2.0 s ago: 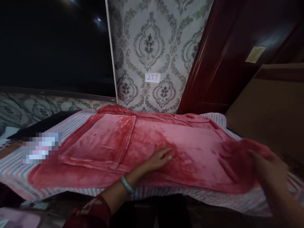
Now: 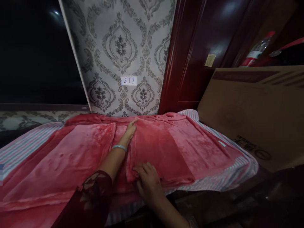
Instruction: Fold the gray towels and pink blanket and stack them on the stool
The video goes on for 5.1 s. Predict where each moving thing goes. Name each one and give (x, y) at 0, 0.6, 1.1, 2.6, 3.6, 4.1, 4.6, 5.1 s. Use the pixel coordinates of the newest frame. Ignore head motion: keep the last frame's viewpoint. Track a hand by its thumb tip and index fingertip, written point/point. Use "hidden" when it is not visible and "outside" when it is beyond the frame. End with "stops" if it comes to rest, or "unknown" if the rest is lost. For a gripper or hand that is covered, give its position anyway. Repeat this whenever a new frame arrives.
pink fleece blanket: (124, 152) (122, 156) (124, 154) (124, 160) (120, 157) (123, 155) stops
left hand: (138, 129)/(138, 121) (137, 135)/(135, 128) (135, 164)/(128, 147) (134, 133)/(132, 129) (134, 132)/(131, 124) (139, 128)/(136, 123) (148, 134)/(142, 128) (148, 137)/(142, 132)
right hand: (142, 183)/(131, 173) (135, 180)/(129, 177) (158, 177)/(153, 167) (162, 142)/(161, 132) (155, 136)/(155, 131) (156, 131)/(155, 128) (153, 133)/(154, 129) (154, 133)/(155, 129)

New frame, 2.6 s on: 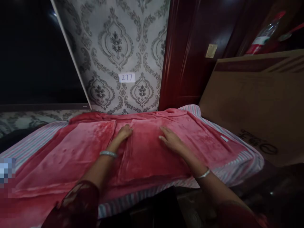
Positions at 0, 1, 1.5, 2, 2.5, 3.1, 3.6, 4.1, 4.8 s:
left hand: (133, 129)/(131, 126) (133, 128)/(130, 121) (137, 124)/(135, 119) (147, 130)/(142, 125) (146, 133)/(141, 128) (144, 143)/(140, 134) (147, 171)/(145, 154) (127, 166)/(126, 167) (127, 165)/(125, 170)
right hand: (160, 137)/(159, 128) (154, 132)/(154, 127) (155, 127)/(154, 124) (152, 129)/(154, 125) (153, 129)/(154, 125) (156, 129)/(156, 124) (159, 151)/(158, 142) (159, 151)/(159, 143) (156, 152)/(156, 143)

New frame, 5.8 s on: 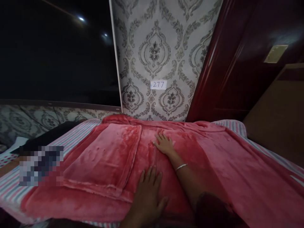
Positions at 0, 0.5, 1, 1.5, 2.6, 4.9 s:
pink fleece blanket: (145, 158) (145, 158) (145, 158) (143, 163) (145, 167) (177, 165)
left hand: (166, 200)/(163, 174) (167, 203)/(164, 178) (129, 183)/(129, 173) (121, 185)/(128, 180) (112, 149)/(109, 141) (150, 156)/(150, 151)
right hand: (153, 142)/(156, 135) (154, 142)/(156, 136) (150, 136)/(149, 131) (140, 136)/(137, 132) (122, 142)/(130, 134) (201, 151)/(197, 147)

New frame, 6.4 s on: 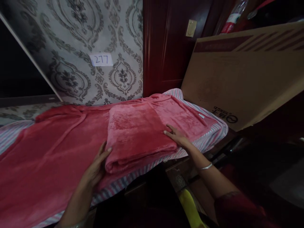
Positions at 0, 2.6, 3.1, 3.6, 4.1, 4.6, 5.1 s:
pink fleece blanket: (137, 134) hidden (94, 133) (104, 142) stops

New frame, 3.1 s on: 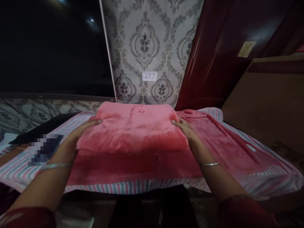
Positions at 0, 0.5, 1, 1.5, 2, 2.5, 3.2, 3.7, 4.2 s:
pink fleece blanket: (135, 130) (141, 139) stops
right hand: (170, 123)/(169, 118) (175, 143)/(173, 142) (173, 149)/(175, 142) (172, 151)/(174, 142) (174, 143)/(174, 136) (155, 124)/(158, 120) (156, 125)/(159, 122) (156, 125)/(159, 121) (146, 141)/(147, 131)

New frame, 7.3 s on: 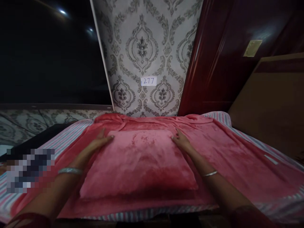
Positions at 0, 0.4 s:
right hand: (169, 137)/(171, 129) (145, 138)/(147, 133)

